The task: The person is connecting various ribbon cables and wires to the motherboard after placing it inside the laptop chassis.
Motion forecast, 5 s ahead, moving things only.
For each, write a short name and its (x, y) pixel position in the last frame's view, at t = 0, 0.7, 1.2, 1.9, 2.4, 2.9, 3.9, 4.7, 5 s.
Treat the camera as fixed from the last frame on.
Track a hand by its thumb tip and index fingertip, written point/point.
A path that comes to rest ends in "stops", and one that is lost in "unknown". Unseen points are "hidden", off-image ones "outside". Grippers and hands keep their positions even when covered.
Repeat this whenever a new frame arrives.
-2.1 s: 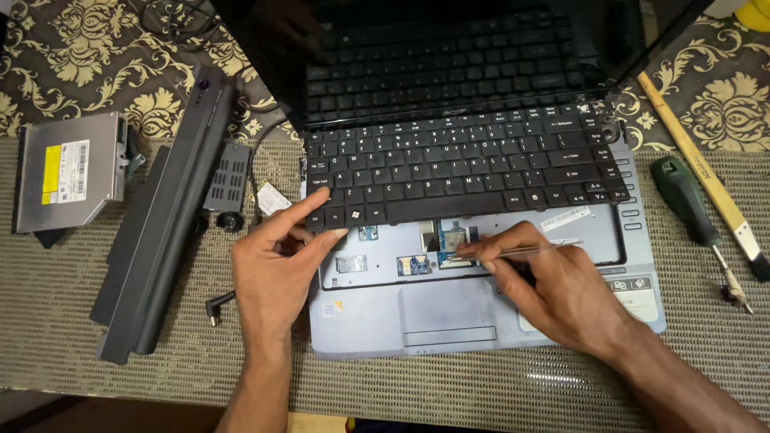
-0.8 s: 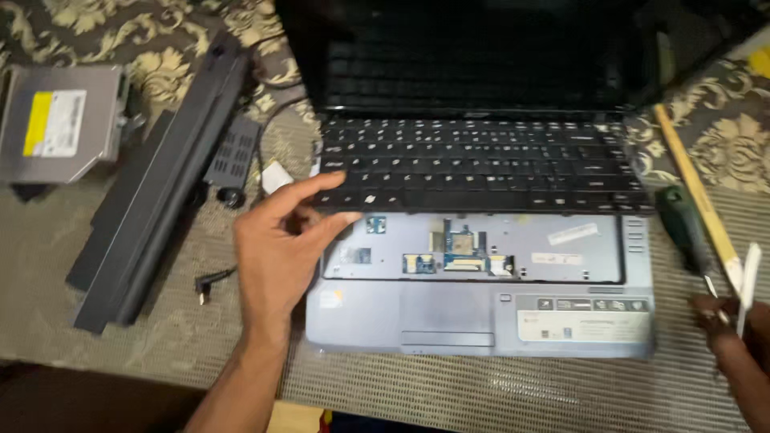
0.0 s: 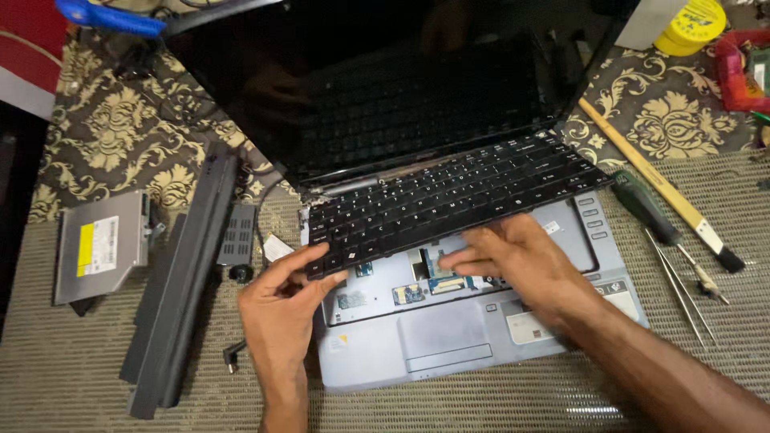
black laptop keyboard: (451, 202) (459, 205) (449, 217) (438, 214) stops
left hand: (344, 275)/(321, 244) (355, 279)/(333, 246) (345, 292)/(318, 254) (347, 298)/(319, 260) (344, 299)/(320, 260) (346, 303)/(323, 265) (345, 303)/(323, 265) (351, 309)/(329, 267) (397, 327)/(389, 302)
right hand: (464, 233)/(492, 258) (475, 272)/(457, 247) (457, 271)/(463, 263) (453, 269)/(459, 268) (453, 265)/(454, 263) (458, 264)/(459, 269) (458, 268)/(458, 268) (465, 261)/(462, 274) (458, 262)/(459, 270)

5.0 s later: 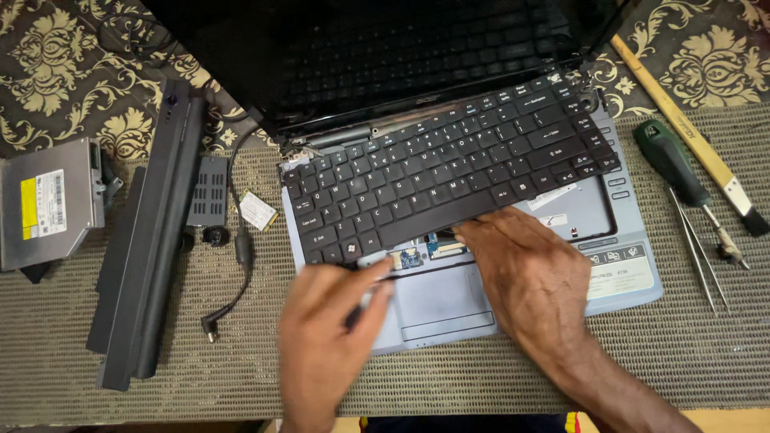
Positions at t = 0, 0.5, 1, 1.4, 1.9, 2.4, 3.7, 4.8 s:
left hand: (394, 295)/(386, 268) (415, 275)/(430, 235) (409, 273)/(435, 229) (413, 263)/(434, 235) (410, 267)/(440, 238) (411, 266)/(409, 241) (266, 247)/(291, 216) (318, 262)/(289, 231)
right hand: (464, 224)/(465, 232) (465, 229)/(465, 229) (472, 227)/(466, 235) (469, 229)/(464, 244) (460, 224)/(462, 230) (466, 240)/(456, 225) (472, 240)/(461, 228) (459, 230)/(464, 217)

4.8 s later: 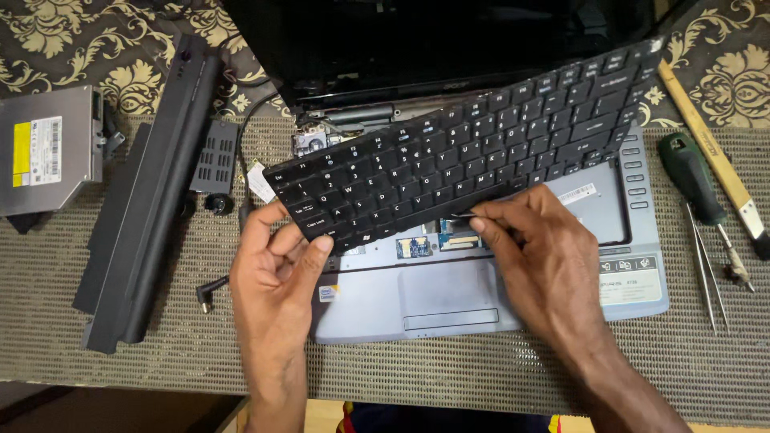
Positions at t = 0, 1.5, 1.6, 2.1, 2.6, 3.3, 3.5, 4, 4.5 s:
left hand: (330, 241)/(302, 205) (327, 239)/(305, 197) (325, 238)/(306, 196) (328, 238)/(309, 195) (329, 222)/(297, 175) (433, 260)/(451, 225) (442, 254)/(455, 227) (456, 231)/(448, 232) (453, 232)/(448, 235)
right hand: (475, 222)/(481, 210) (479, 227)/(484, 226) (479, 227)/(485, 226) (483, 230)/(489, 223) (492, 222)/(486, 230) (500, 222)/(476, 223) (499, 234)/(479, 225) (486, 239)/(479, 222) (487, 235)/(488, 232)

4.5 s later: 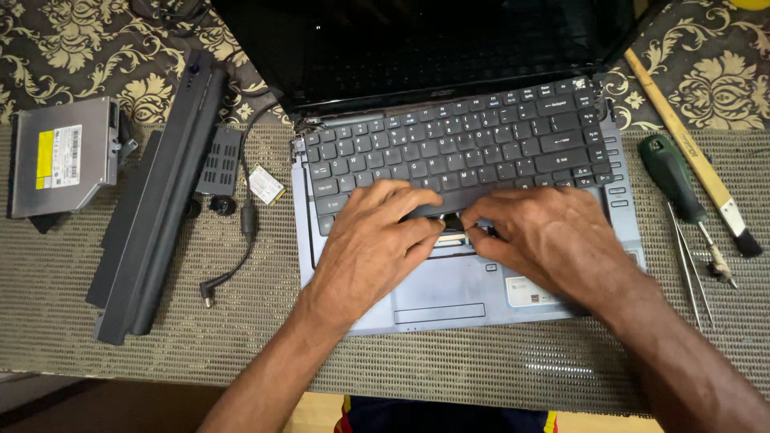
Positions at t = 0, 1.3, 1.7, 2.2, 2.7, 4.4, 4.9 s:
metal tweezers: (689, 266) (689, 266) (689, 266) (689, 266) (689, 266) (689, 266) (687, 292)
left hand: (438, 229)/(434, 232) (438, 229)/(436, 232) (439, 227)/(437, 227) (440, 232)/(437, 228) (435, 234)/(441, 229) (427, 244)/(443, 237) (426, 241)/(441, 235)
right hand: (471, 232)/(473, 230) (479, 240)/(471, 226) (471, 223)/(475, 223) (470, 220)/(478, 230) (461, 236)/(470, 217) (691, 290)/(713, 260) (701, 318)/(711, 297)

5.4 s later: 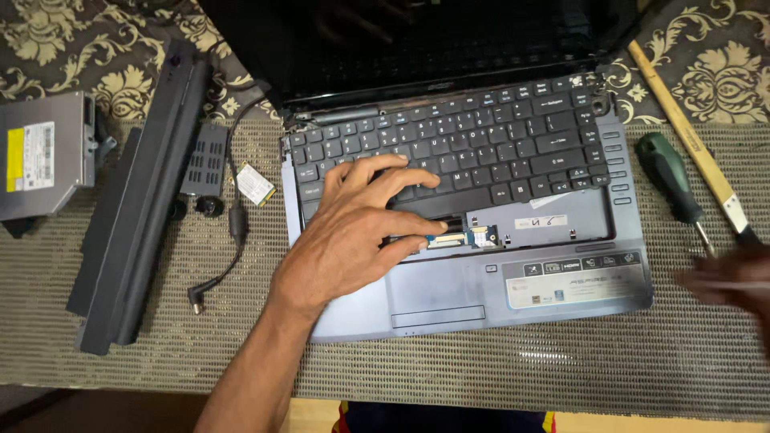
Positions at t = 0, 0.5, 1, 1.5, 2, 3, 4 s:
metal tweezers: (728, 285) (544, 215) (515, 211) (532, 216) (532, 220) (535, 227) (491, 236)
right hand: (705, 256)/(679, 266) (518, 240)/(497, 234) (507, 244)/(492, 241) (506, 243)/(492, 240) (506, 243)/(490, 236) (506, 242)/(492, 240) (479, 249)/(464, 249)

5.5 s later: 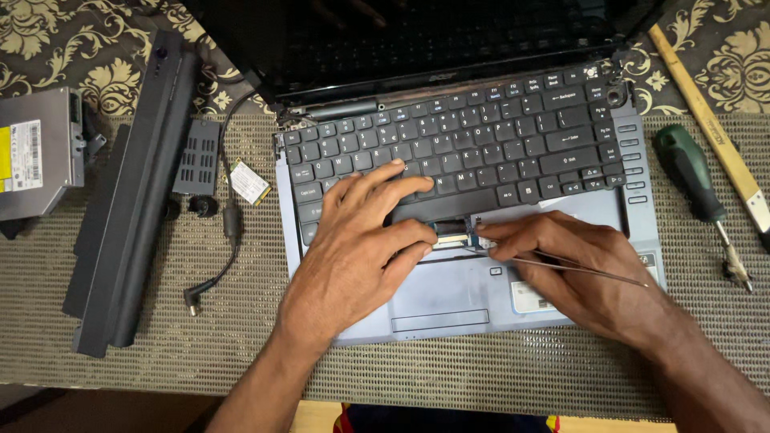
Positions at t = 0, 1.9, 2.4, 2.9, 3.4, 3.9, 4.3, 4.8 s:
black laptop keyboard: (451, 149) (456, 156) (456, 153) (467, 161) (465, 196) (462, 196) (463, 198) (454, 206)
metal tweezers: (556, 265) outside outside outside outside outside outside hidden
left hand: (432, 243)/(427, 247) (295, 200)/(274, 160) (296, 197)/(280, 155) (290, 199)/(266, 152) (297, 209)/(262, 147) (302, 206)/(283, 150) (306, 202)/(293, 153) (319, 217)/(309, 185)
right hand: (515, 262)/(501, 258) (657, 170)/(647, 141) (579, 153)/(613, 92) (632, 155)/(667, 99) (620, 183)/(639, 96) (609, 187)/(614, 107) (597, 178)/(604, 103) (554, 207)/(546, 143)

